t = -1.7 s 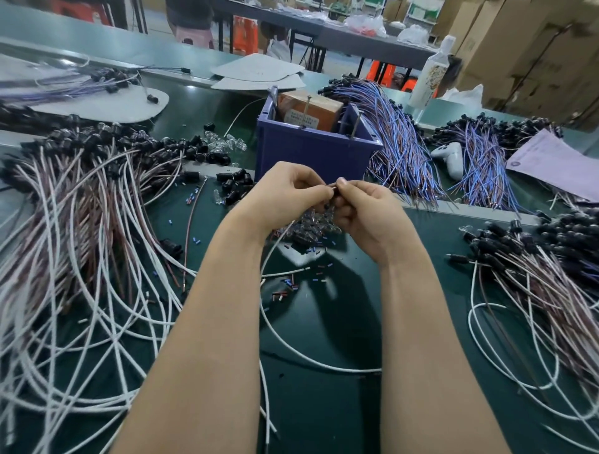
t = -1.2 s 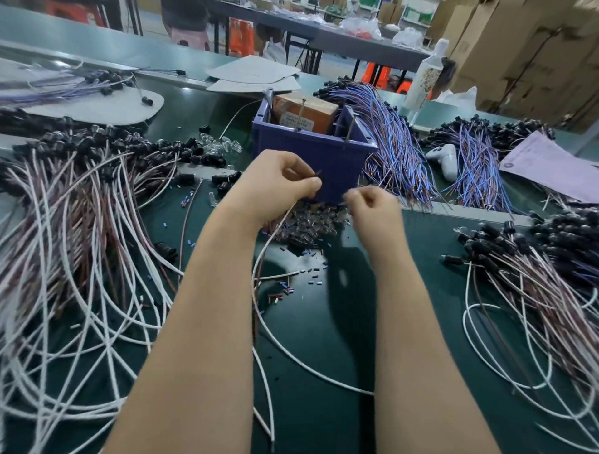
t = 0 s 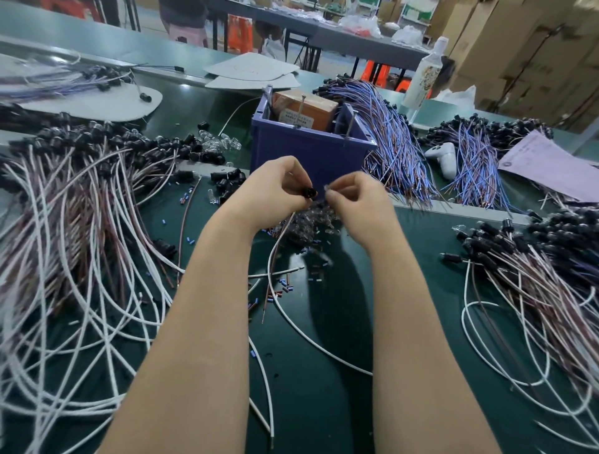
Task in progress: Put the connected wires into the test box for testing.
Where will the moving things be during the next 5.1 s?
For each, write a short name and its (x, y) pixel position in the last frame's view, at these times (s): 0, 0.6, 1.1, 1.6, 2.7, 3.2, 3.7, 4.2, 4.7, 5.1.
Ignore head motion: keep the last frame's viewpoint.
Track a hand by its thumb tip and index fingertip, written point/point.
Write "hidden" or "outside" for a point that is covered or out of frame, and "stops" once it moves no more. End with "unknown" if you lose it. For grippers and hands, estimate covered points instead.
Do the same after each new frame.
white and brown wire pair with black socket: (278, 307) (275, 313) (265, 320) (267, 331) (339, 141) (325, 219) (328, 262) (328, 284) (330, 293) (325, 294)
left hand: (309, 202)/(310, 189) (310, 199)/(310, 191) (317, 197)/(321, 189) (325, 189)/(323, 189) (308, 128)/(302, 172) (247, 126)/(272, 144) (295, 164)/(309, 190) (300, 166)/(312, 193) (300, 167)/(313, 194) (305, 162)/(317, 192)
right hand: (326, 194)/(325, 191) (324, 182)/(321, 177) (326, 183)/(320, 177) (332, 178)/(330, 178) (373, 154)/(358, 161) (348, 174)/(332, 195) (369, 173)/(365, 159) (357, 173)/(352, 154) (370, 178)/(367, 159) (359, 173)/(353, 154)

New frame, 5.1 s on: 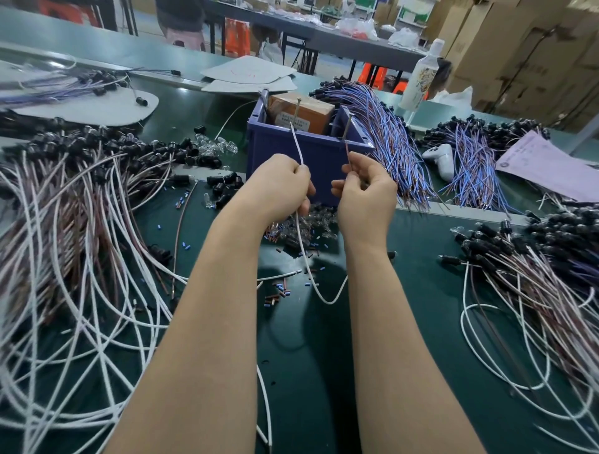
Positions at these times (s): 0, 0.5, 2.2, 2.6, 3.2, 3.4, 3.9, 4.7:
white and brown wire pair with black socket: hidden hidden hidden hidden hidden hidden (179, 104) (336, 189)
right hand: (355, 176)/(350, 156) (350, 177)/(343, 156) (68, 134)/(77, 142) unknown

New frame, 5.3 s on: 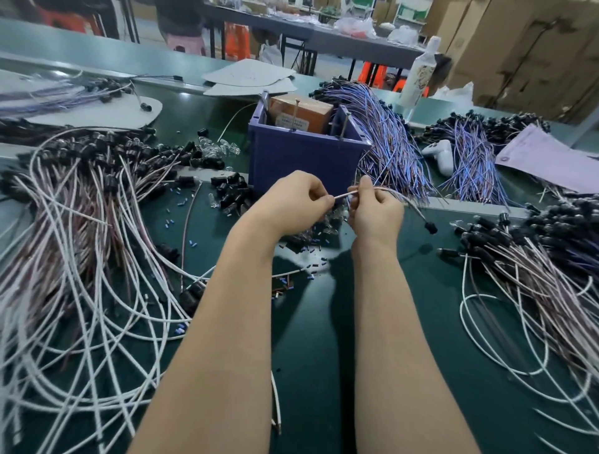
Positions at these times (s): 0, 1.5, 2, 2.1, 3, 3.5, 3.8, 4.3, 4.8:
white and brown wire pair with black socket: (345, 195) (426, 203) (452, 264) (458, 229) (405, 204) (354, 236) (343, 239) (345, 269) (336, 276)
left hand: (332, 195)/(330, 207) (322, 172)/(322, 180) (287, 176)/(296, 182) (312, 199)/(324, 192) (386, 258)/(388, 247) (331, 157)/(336, 156) (279, 162)/(289, 165) (267, 123)/(274, 127) (271, 152)/(280, 159)
right hand: (366, 179)/(350, 195) (327, 173)/(320, 166) (401, 161)/(391, 164) (398, 158)/(386, 161) (417, 158)/(410, 154) (336, 171)/(331, 175) (355, 178)/(352, 160) (372, 154)/(372, 140) (360, 177)/(362, 161)

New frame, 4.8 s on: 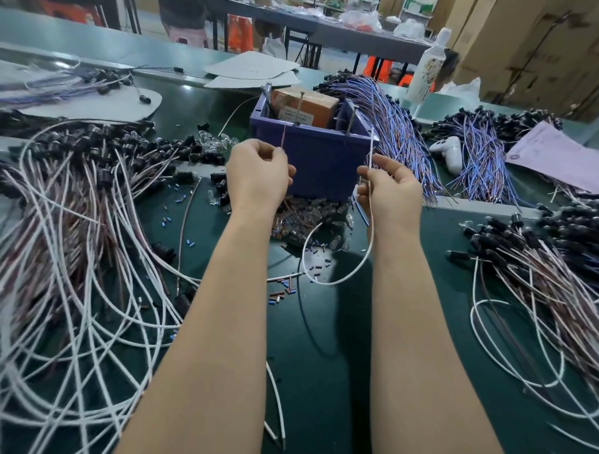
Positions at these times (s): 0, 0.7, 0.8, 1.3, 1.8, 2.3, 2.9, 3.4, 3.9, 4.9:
white and brown wire pair with black socket: (341, 280) (336, 285) (336, 285) (339, 289) (340, 288) (339, 288) (339, 288) (337, 287) (331, 330) (336, 170)
left hand: (274, 148)/(284, 155) (286, 140)/(292, 149) (286, 140)/(293, 148) (294, 141)/(301, 148) (294, 137)/(299, 143) (291, 135)/(298, 141) (296, 136)/(303, 143) (297, 138)/(302, 144) (245, 123)/(202, 104) (335, 166)/(336, 182)
right hand: (368, 175)/(370, 158) (358, 169)/(356, 155) (359, 169)/(354, 155) (358, 168)/(353, 154) (361, 166)/(353, 155) (361, 167)/(354, 157) (357, 165)/(350, 155) (357, 168)/(349, 156) (333, 233)/(315, 220) (340, 154)/(330, 165)

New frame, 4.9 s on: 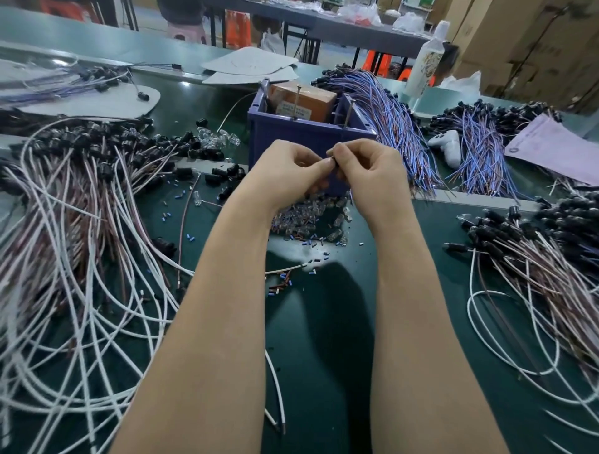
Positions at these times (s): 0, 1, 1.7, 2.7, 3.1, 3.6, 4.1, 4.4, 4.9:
white and brown wire pair with black socket: (333, 163) (330, 174) (327, 165) (274, 234) (284, 234) (282, 236) (277, 235) (274, 237) (335, 154)
left hand: (332, 159)/(334, 175) (326, 163)/(313, 185) (328, 163)/(321, 180) (327, 150)/(331, 144) (315, 158)/(327, 149) (316, 155)/(330, 147) (324, 155)/(335, 149) (330, 153)/(336, 152) (332, 155)/(336, 156)
right hand: (337, 147)/(327, 158) (348, 150)/(336, 161) (331, 148)/(327, 166) (340, 219)/(339, 215) (340, 141)/(347, 136) (332, 137)/(335, 133) (334, 139)/(334, 135) (340, 138)/(340, 140) (336, 148)/(335, 150)

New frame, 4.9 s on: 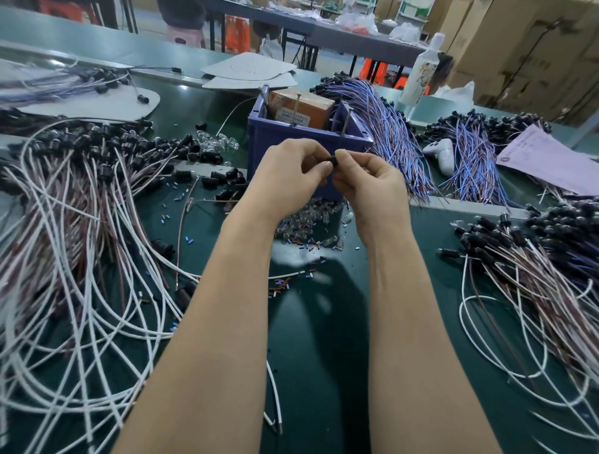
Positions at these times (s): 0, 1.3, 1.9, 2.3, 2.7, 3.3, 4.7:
white and brown wire pair with black socket: (333, 161) (332, 208) (303, 197) (299, 194) (288, 227) (302, 235) (296, 235)
left hand: (330, 162)/(334, 163) (301, 173)/(326, 166) (286, 144)/(316, 128) (310, 148)/(319, 131) (291, 134)/(297, 130) (294, 123)/(310, 131) (287, 146)/(304, 158)
right hand: (334, 155)/(333, 157) (277, 269)/(274, 259) (273, 266)/(268, 251) (269, 248)/(265, 236) (293, 224)/(301, 222) (316, 199)/(309, 202) (335, 161)/(339, 143)

